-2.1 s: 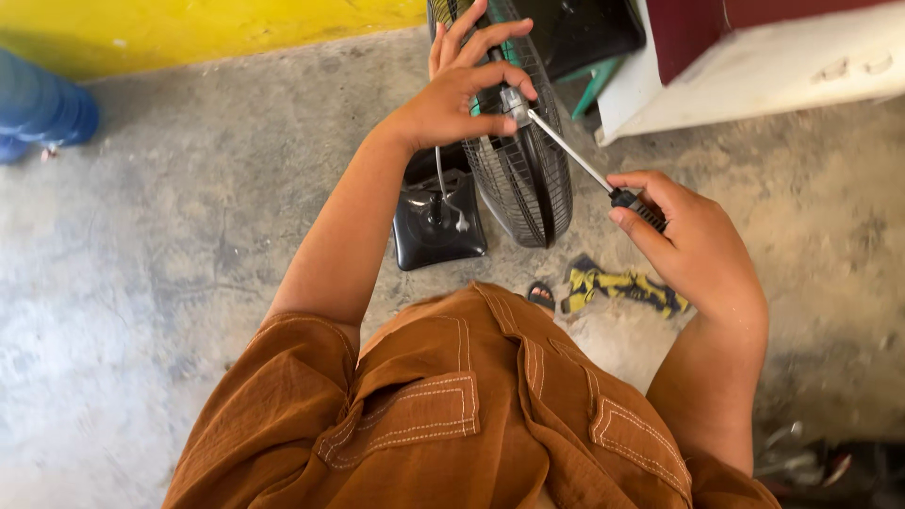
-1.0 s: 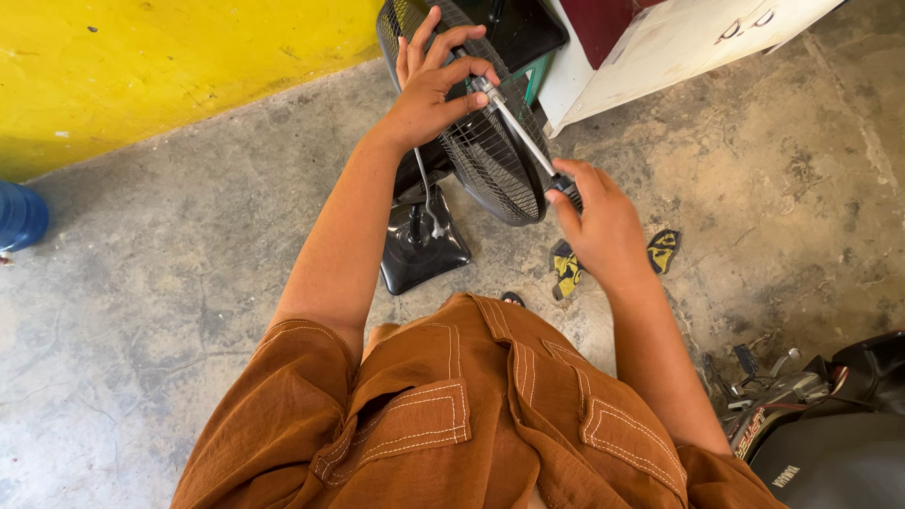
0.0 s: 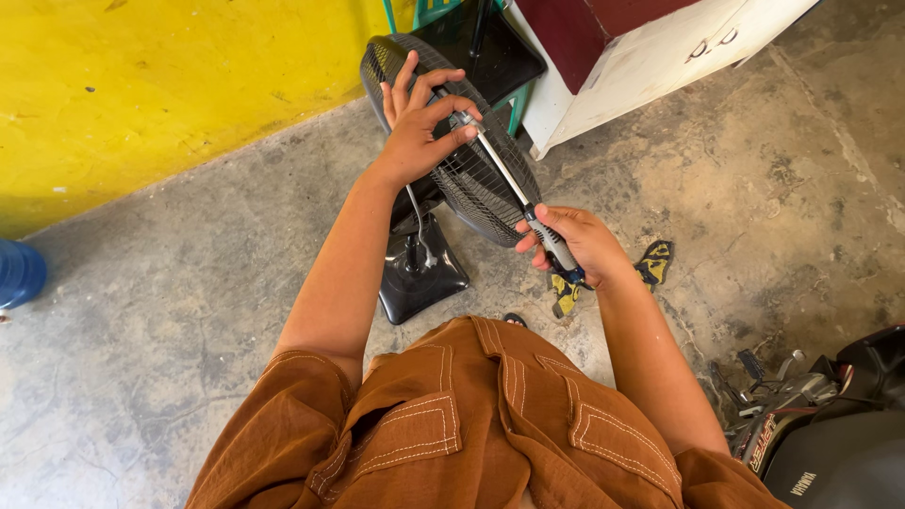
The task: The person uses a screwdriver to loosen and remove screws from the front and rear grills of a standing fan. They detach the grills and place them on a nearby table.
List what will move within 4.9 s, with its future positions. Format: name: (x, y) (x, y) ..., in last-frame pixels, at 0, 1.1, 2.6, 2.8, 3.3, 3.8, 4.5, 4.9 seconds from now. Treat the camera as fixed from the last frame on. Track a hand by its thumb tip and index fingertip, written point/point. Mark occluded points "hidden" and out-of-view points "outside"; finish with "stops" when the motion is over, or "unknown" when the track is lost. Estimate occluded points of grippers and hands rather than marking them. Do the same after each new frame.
screwdriver with grey and black handle: (529, 211) (529, 206) (542, 189) (533, 203) (539, 199) (534, 207) (539, 195) (532, 213)
right hand: (541, 210)/(524, 225) (544, 213)/(535, 218) (541, 211)/(559, 221) (550, 190)/(527, 230) (554, 207)/(548, 220) (557, 213)/(525, 217) (544, 215)/(557, 196) (560, 219)/(531, 223)

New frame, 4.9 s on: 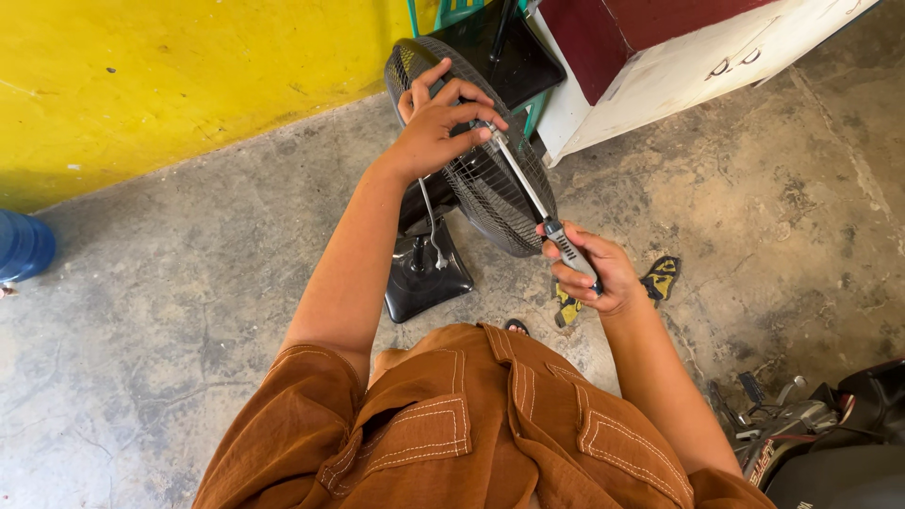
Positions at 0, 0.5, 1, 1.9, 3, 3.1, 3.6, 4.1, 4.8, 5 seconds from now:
screwdriver with grey and black handle: (546, 219) (555, 205) (550, 216) (547, 212) (555, 193) (551, 198) (531, 215) (542, 206) stops
left hand: (493, 140)/(499, 132) (493, 141)/(499, 127) (497, 145)/(500, 135) (497, 142)/(500, 130) (493, 136)/(497, 122) (494, 136)/(496, 122) (490, 140)/(492, 124) (486, 141)/(488, 124) (478, 142)/(480, 128) (480, 141)/(480, 128)
right hand: (574, 227)/(544, 229) (557, 231)/(574, 210) (568, 224)/(548, 225) (562, 224)/(555, 228) (569, 223)/(581, 200) (565, 225)/(577, 203) (550, 218)/(513, 236) (549, 215)/(550, 238) (539, 228)/(550, 209) (538, 224)/(550, 212)

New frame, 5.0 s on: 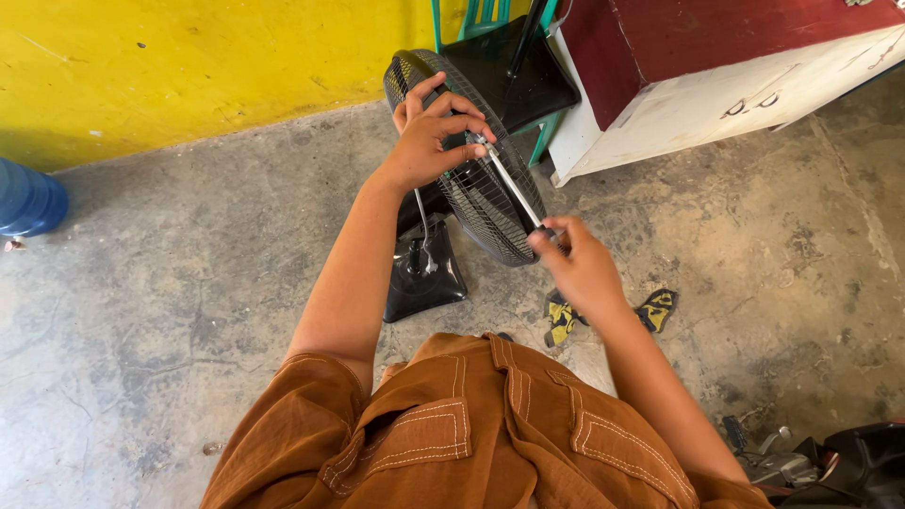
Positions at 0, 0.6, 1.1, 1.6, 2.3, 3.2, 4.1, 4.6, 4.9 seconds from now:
screwdriver with grey and black handle: (539, 226) (537, 229) (540, 231) (553, 217) (529, 240) (528, 242) (533, 239) (546, 224) (537, 233)
right hand: (537, 242)/(550, 231) (542, 243)/(544, 235) (564, 242)/(545, 257) (560, 240)/(568, 229) (552, 246)/(521, 254) (551, 249)/(528, 263) (554, 250)/(537, 253) (556, 244)/(562, 241) (567, 248)/(531, 245)

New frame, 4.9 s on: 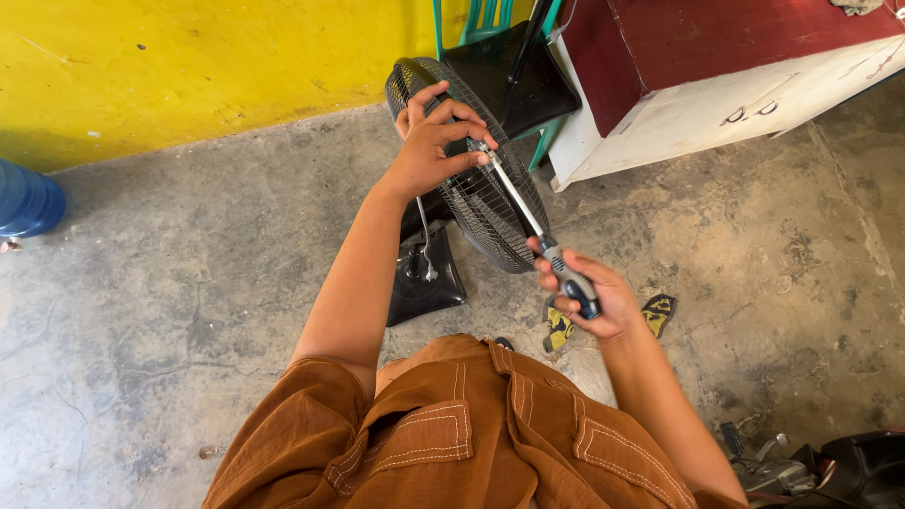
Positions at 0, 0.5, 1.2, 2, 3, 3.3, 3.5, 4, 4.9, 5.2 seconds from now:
screwdriver with grey and black handle: (542, 236) (549, 228) (547, 231) (539, 239) (543, 241) (552, 227) (543, 233) (542, 240) (527, 247) (531, 245)
left hand: (490, 167)/(490, 150) (490, 167)/(491, 152) (488, 171)/(489, 153) (486, 173)/(488, 154) (489, 174)/(490, 156) (490, 170)/(489, 154) (491, 166)/(492, 147) (491, 163)/(504, 147) (475, 177)/(494, 147) (476, 180)/(494, 147)
right hand: (571, 252)/(535, 247) (556, 246)/(554, 255) (564, 242)/(553, 235) (566, 250)/(537, 249) (568, 251)/(537, 248) (556, 247)/(566, 225) (544, 258)/(560, 242) (571, 256)/(550, 247) (553, 263)/(522, 266) (558, 256)/(525, 260)

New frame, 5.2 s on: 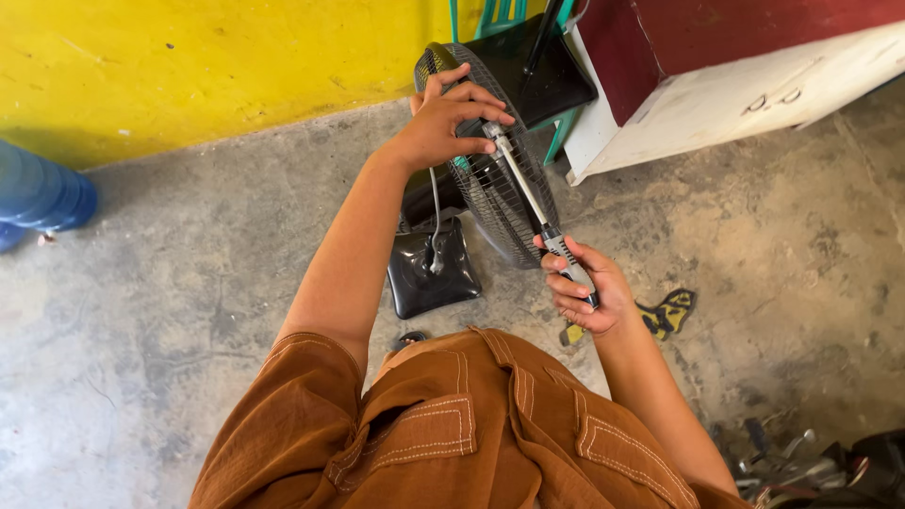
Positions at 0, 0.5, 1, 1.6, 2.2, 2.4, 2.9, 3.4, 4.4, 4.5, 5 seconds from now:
screwdriver with grey and black handle: (546, 226) (552, 224) (543, 242) (541, 238) (546, 237) (543, 235) (547, 237) (543, 238) (532, 243) (531, 245) (542, 235)
left hand: (490, 162)/(507, 128) (505, 160)/(512, 134) (502, 163)/(510, 146) (500, 161)/(505, 146) (499, 168)/(509, 150) (500, 166)/(507, 147) (500, 168)/(503, 148) (498, 166)/(501, 145) (496, 168)/(496, 144) stops
right hand: (573, 236)/(539, 242) (557, 249)/(553, 244) (557, 260)/(549, 255) (532, 262)/(531, 246) (541, 263)/(553, 241) (532, 254)/(551, 244) (569, 255)/(547, 235) (536, 259)/(540, 260) (551, 251)/(524, 266) (557, 268)/(531, 279) (538, 256)/(556, 261)

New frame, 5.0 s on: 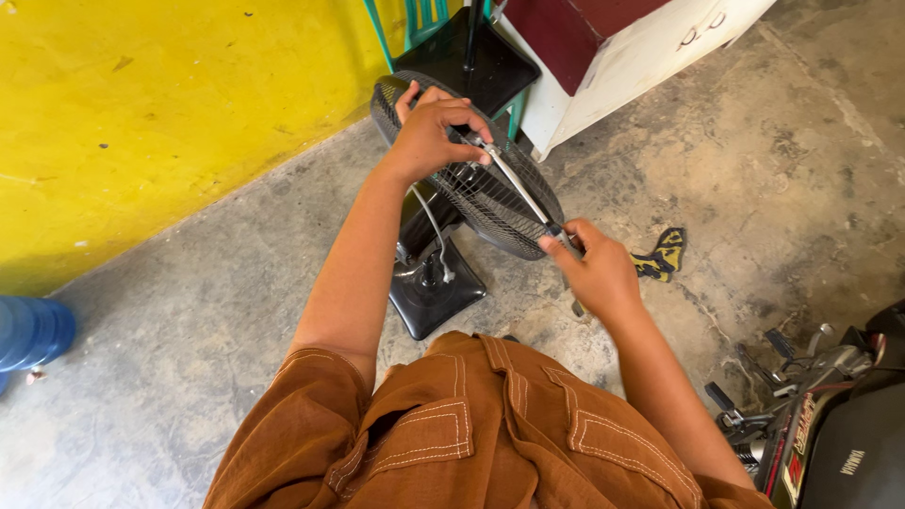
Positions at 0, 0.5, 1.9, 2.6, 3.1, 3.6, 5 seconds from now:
left hand: (488, 167)/(482, 146) (489, 176)/(490, 152) (488, 178)/(484, 153) (486, 174)/(481, 151) (475, 167)/(470, 143) (478, 163)/(473, 141) (474, 152)/(474, 140)
right hand: (551, 246)/(568, 246) (569, 238)/(574, 236) (563, 239)/(558, 242) (578, 231)/(554, 251) (553, 245)/(556, 240) (562, 224)/(535, 239) (543, 241)/(548, 219)

